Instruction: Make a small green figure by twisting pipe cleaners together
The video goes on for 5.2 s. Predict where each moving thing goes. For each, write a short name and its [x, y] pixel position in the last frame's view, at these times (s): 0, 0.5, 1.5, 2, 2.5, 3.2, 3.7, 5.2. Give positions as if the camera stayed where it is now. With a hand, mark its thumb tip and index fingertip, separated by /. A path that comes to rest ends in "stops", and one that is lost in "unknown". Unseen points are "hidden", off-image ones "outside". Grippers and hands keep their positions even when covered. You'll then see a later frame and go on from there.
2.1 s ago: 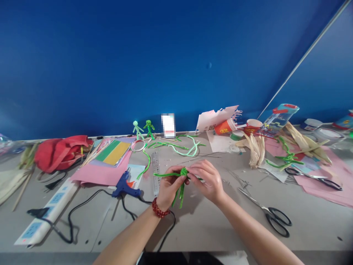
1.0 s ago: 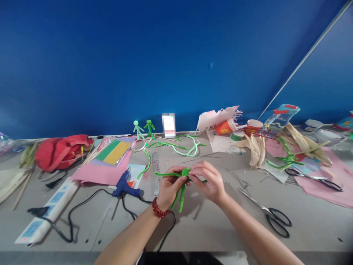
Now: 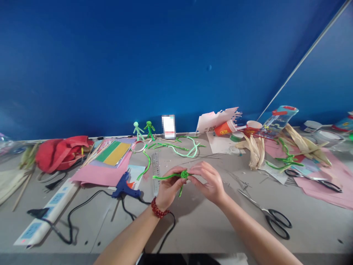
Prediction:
green pipe cleaner figure with long limbs: [184, 177] [181, 176] [178, 172] [174, 170] [178, 175] [182, 180] [176, 172] [173, 171]
short green pipe cleaner piece: hidden hidden hidden hidden [195, 147] [197, 176] [207, 163] hidden
left hand: [186, 179]/[185, 170] [183, 174]/[182, 171] [181, 171]/[178, 168] [175, 168]/[174, 166] [180, 178]/[178, 170] [182, 183]/[183, 176] [178, 174]/[175, 169] [175, 174]/[170, 167]
right hand: [190, 176]/[188, 174] [190, 177]/[186, 173] [189, 147]/[187, 147] [176, 142]/[178, 138] [195, 152]/[191, 150] [204, 184]/[196, 175] [209, 166]/[209, 168] [183, 177]/[182, 180]

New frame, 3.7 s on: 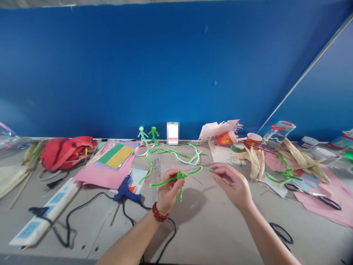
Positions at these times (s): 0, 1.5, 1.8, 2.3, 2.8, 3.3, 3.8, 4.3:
short green pipe cleaner piece: [211, 171] hidden hidden [193, 186] [188, 183] [188, 180] hidden hidden
right hand: [213, 174]/[213, 176] [187, 183]/[186, 186] [186, 183]/[185, 186] [191, 182]/[190, 189] [188, 185]/[186, 181] [192, 183]/[189, 183] [194, 180]/[191, 185] [195, 182]/[192, 186]

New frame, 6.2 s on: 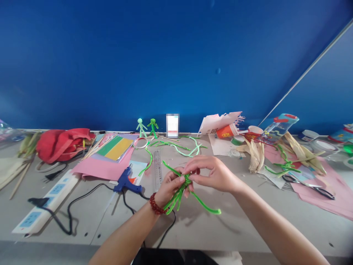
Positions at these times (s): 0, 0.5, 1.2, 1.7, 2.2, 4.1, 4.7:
green pipe cleaner figure with long limbs: [186, 183] [186, 183] [185, 179] [185, 181] [186, 179] [175, 173] [183, 179]
left hand: [184, 177]/[189, 177] [183, 177]/[188, 177] [185, 178]/[186, 173] [186, 180]/[187, 175] [187, 179]/[185, 173] [174, 174]/[177, 167] [181, 178]/[187, 174]
right hand: [190, 176]/[185, 177] [193, 177]/[185, 181] [190, 177]/[189, 175] [190, 181]/[188, 178] [195, 183]/[186, 169] unknown

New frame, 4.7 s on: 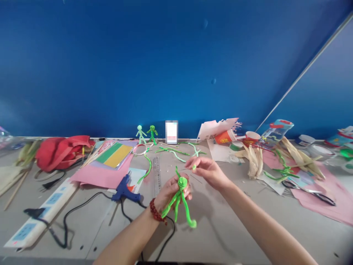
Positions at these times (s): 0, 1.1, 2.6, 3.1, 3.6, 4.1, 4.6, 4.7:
green pipe cleaner figure with long limbs: [182, 186] [185, 176] [180, 185] [179, 183] stops
short green pipe cleaner piece: [194, 167] [189, 178] [197, 177] [191, 174] [191, 175] [190, 175] [188, 176] [187, 177]
left hand: [180, 186]/[185, 181] [185, 179]/[185, 168] [181, 190]/[184, 179] [179, 185]/[182, 178] stops
right hand: [192, 168]/[192, 168] [192, 179]/[191, 179] [196, 180]/[196, 178] [190, 176]/[192, 178] [191, 178]/[191, 178] [188, 178]/[189, 179] [187, 178]/[187, 180] [188, 178]/[186, 181]

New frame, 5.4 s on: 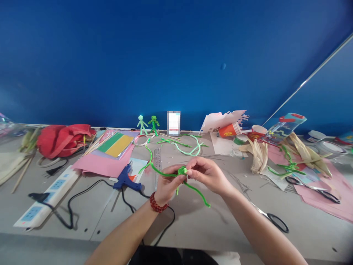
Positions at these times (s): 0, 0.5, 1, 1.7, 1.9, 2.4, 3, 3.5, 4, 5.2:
left hand: [185, 176]/[186, 170] [186, 174]/[187, 168] [186, 173]/[186, 166] [184, 171]/[183, 164] [183, 171]/[182, 163] [184, 173]/[185, 165] [185, 173]/[187, 165] [188, 175]/[189, 168] stops

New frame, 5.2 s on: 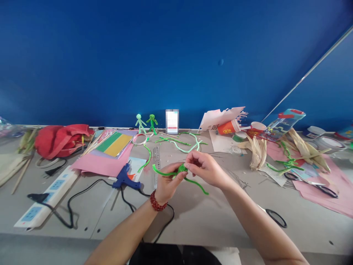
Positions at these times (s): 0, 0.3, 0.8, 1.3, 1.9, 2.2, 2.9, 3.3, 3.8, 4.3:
right hand: [186, 165]/[190, 168] [187, 163]/[189, 167] [187, 166]/[190, 168] [185, 165]/[189, 167] [184, 167]/[186, 166] [186, 166]/[187, 165] [192, 172]/[191, 174] stops

